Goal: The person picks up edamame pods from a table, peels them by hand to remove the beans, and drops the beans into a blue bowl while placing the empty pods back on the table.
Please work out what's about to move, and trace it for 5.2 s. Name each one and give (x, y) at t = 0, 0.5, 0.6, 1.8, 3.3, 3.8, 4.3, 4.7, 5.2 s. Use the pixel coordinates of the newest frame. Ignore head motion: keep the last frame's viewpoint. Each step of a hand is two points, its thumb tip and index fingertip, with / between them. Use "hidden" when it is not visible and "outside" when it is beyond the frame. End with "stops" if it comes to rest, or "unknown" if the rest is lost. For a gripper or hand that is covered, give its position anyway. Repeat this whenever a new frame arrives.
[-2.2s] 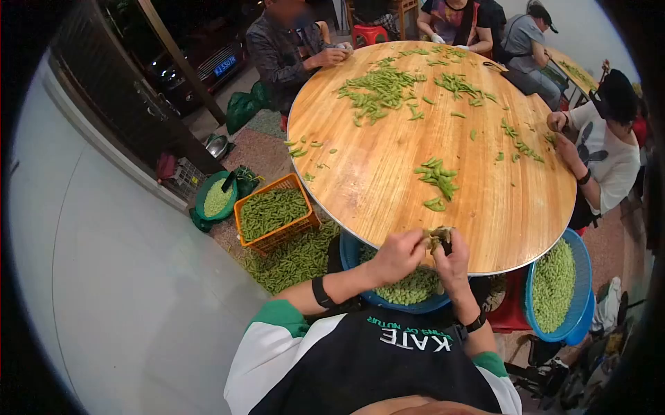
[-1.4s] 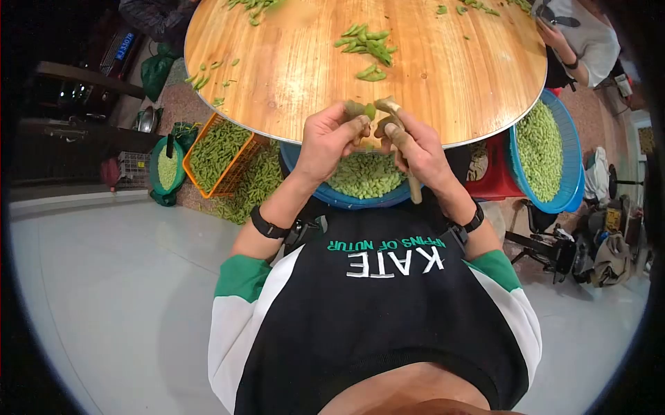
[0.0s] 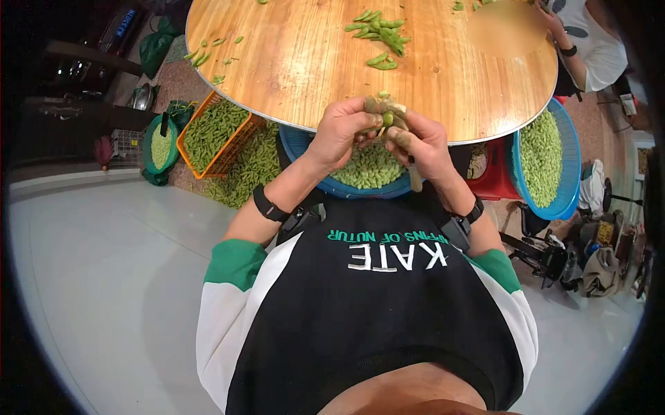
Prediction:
small knife with cream handle: (412, 168) (405, 135) (406, 137) (404, 132) (410, 147) (400, 167) (394, 179) (398, 183) (409, 184)
green edamame pod: (388, 120) (377, 139) (374, 141) (368, 137) hidden hidden hidden hidden hidden
green edamame pod: (377, 59) (377, 59) (377, 59) (377, 59) (379, 56) (391, 97) (385, 104) (385, 105) (389, 113)
left hand: (377, 115)/(386, 110) (375, 128)/(378, 133) (373, 131)/(374, 136) (356, 140)/(357, 146) (373, 59)/(378, 53) (383, 94)/(383, 99) (376, 106)/(379, 107) (372, 115)/(369, 115) (375, 115)/(380, 121)
right hand: (393, 133)/(381, 114) (391, 144)/(389, 122) (394, 149)/(392, 128) (392, 139)/(391, 120) (407, 98)/(397, 82) (400, 115)/(387, 109) (397, 121)/(382, 110) (396, 126)/(382, 112) (404, 125)/(390, 116)

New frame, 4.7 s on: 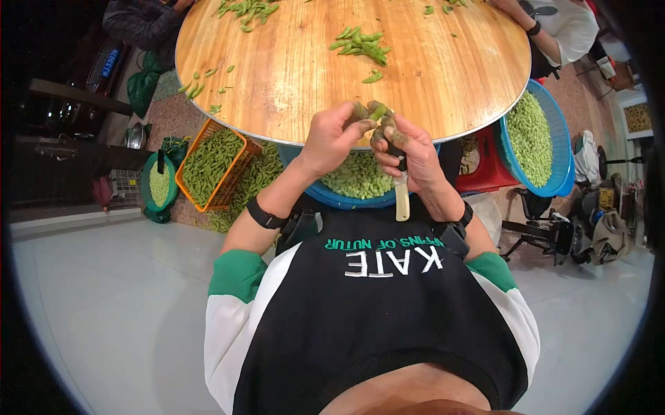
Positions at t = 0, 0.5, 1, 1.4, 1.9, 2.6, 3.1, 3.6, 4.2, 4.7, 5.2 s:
small knife with cream handle: (401, 181) (412, 180) (410, 177) (397, 131) (388, 165) (415, 164) (417, 170) (421, 172) (416, 175) (411, 166) (408, 166)
green edamame pod: (378, 112) (383, 118) (380, 117) (379, 126) (301, 110) hidden hidden hidden hidden hidden hidden
green edamame pod: (373, 78) (373, 78) (373, 78) (373, 78) (373, 78) (387, 103) (391, 105) (391, 108) (386, 109) (389, 108) (390, 118)
left hand: (368, 123)/(365, 124) (371, 122)/(376, 127) (371, 123)/(373, 125) (368, 136)/(370, 136) (292, 122)/(295, 114) (386, 105)/(385, 106) (384, 113)/(383, 115) (384, 111)/(387, 112) (375, 115)/(373, 112) (377, 114)/(372, 123) (381, 132)/(375, 131)
right hand: (392, 129)/(377, 119) (398, 127)/(384, 121) (397, 125)/(381, 111) (384, 131)/(388, 113) (388, 167)/(373, 149) (405, 117)/(393, 109) (406, 125)/(391, 117) (406, 124)/(391, 114) (403, 119)/(387, 109) (399, 116)/(388, 113) (395, 122)/(390, 124)

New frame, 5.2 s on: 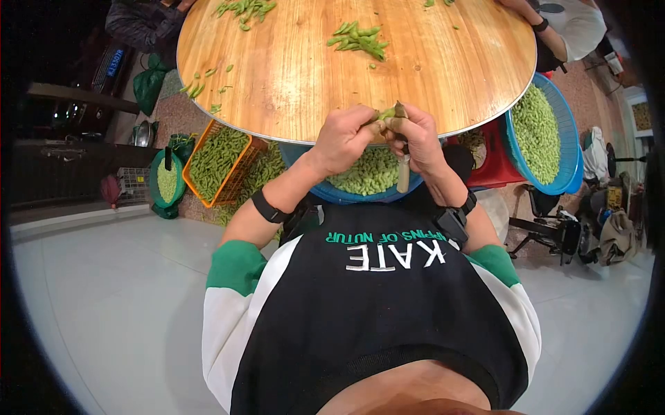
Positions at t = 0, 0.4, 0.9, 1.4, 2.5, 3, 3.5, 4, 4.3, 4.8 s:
small knife with cream handle: (404, 164) (411, 163) (416, 173) (422, 179) (406, 178) (409, 181) (410, 178) (403, 170) (405, 169) (396, 151)
green edamame pod: (387, 114) (386, 125) (388, 130) (387, 134) hidden hidden hidden hidden hidden hidden
green edamame pod: hidden hidden hidden hidden (381, 126) (382, 129) (382, 133) (381, 129) (387, 130) (244, 106)
left hand: (376, 129)/(370, 128) (372, 116)/(375, 131) (383, 130)/(384, 126) (369, 129)/(376, 123) (380, 124)/(380, 121) (378, 126)/(381, 127) (378, 126)/(382, 128) (374, 127)/(371, 127) (380, 138)/(379, 137) (253, 116)/(256, 110)
right hand: (391, 119)/(386, 121) (395, 127)/(391, 129) (394, 133)/(391, 136) (393, 141)/(394, 144) (394, 137)/(382, 130) (395, 140)/(381, 133) (397, 138)/(381, 123) (389, 126)/(389, 119) (393, 126)/(390, 123) (386, 156)/(378, 150)

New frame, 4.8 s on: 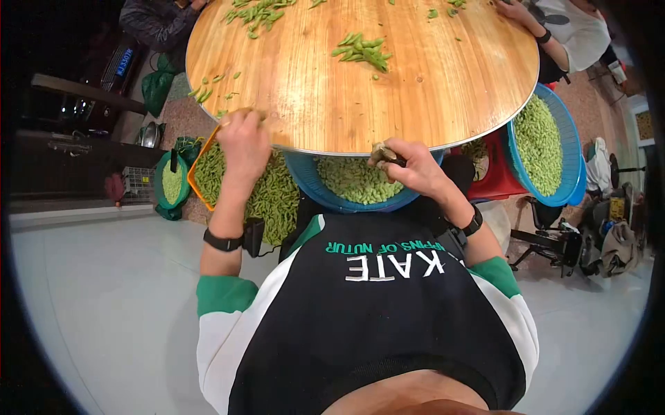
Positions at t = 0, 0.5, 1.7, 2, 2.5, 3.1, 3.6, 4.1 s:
small knife with cream handle: (396, 161) (420, 179) (413, 182) (412, 180) (417, 184) (415, 188) (410, 182) (408, 184)
left hand: (258, 124)/(261, 117) (363, 59)/(365, 58) (386, 122)/(390, 118) (386, 119)/(391, 113) (382, 128)/(378, 122) (376, 124)/(368, 117) (368, 101)/(377, 109) (380, 117)/(384, 122)
right hand: (386, 166)/(378, 160) (410, 142)/(397, 131) (406, 129)/(393, 125) (403, 129)/(396, 129) (405, 127)/(394, 121) (403, 126)/(380, 111) (399, 119)/(387, 111) (393, 133)/(381, 131)

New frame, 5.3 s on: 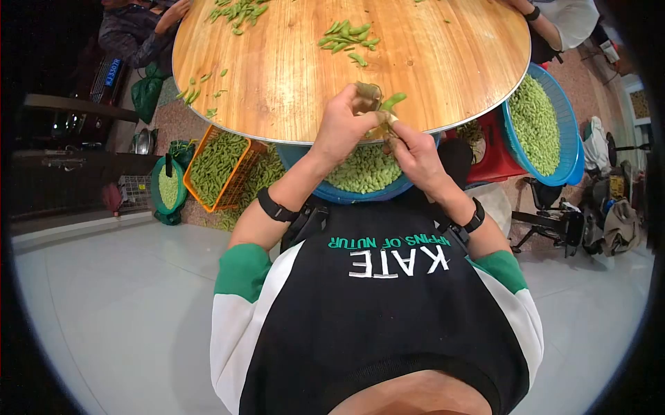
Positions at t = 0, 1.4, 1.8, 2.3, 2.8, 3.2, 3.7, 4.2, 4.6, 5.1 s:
small knife with cream handle: hidden (419, 173) (413, 175) (420, 176) (421, 176) (422, 179) (421, 184) (413, 181) (412, 126) (394, 137)
cluster of edamame pods on a stem: (389, 106) (387, 110) (387, 112) (390, 129) (382, 132) (372, 131) (384, 116) (377, 127) (377, 114) (379, 121)
left hand: (380, 112)/(380, 100) (376, 121)/(376, 121) (379, 118)/(379, 109) (385, 117)/(390, 114) (382, 118)/(384, 121) (378, 114)/(388, 116) (375, 126)/(373, 120) (371, 105)/(372, 111) (370, 116)/(370, 115) (372, 128)/(376, 113)
right hand: (389, 136)/(381, 117) (405, 121)/(385, 108) (403, 118)/(386, 106) (410, 121)/(393, 111) (406, 126)/(388, 120) (410, 126)/(392, 120) (407, 126)/(386, 116) (400, 120)/(385, 116) (394, 125)/(400, 106) (385, 136)/(394, 125)

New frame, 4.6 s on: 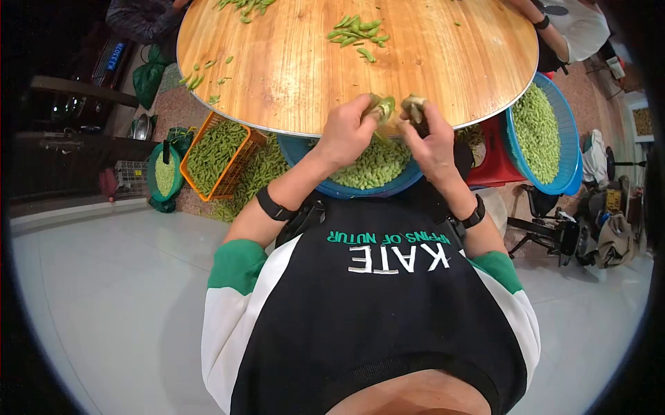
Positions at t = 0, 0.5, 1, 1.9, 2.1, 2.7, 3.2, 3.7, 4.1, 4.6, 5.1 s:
small knife with cream handle: (419, 124) (400, 134) (409, 143) (417, 152) (417, 151) (411, 159) (413, 160) (414, 166) (412, 165) (407, 113) (404, 123)
cluster of edamame pods on a stem: (383, 110) (386, 117) (367, 133) hidden hidden hidden hidden hidden hidden hidden hidden
green edamame pod: hidden hidden hidden hidden (365, 28) (391, 90) (391, 95) (387, 101) (389, 96) (389, 113) (389, 119)
left hand: (377, 112)/(376, 111) (379, 124)/(383, 109) (358, 120)/(362, 107) (374, 27)/(370, 20) (365, 36)/(362, 29) (381, 102)/(381, 95) (379, 103)/(378, 98) (375, 108)/(371, 100) (374, 99)/(379, 106) (377, 125)/(376, 120) (378, 131)/(378, 119)
right hand: (401, 122)/(407, 103) (391, 133)/(400, 123) (404, 150)/(396, 136) (402, 108)/(394, 112) (402, 106)/(391, 101) (404, 105)/(391, 102) (403, 108)/(389, 102) (404, 110)/(384, 96) (404, 109)/(392, 101) (397, 114)/(397, 91) (395, 123)/(396, 113)

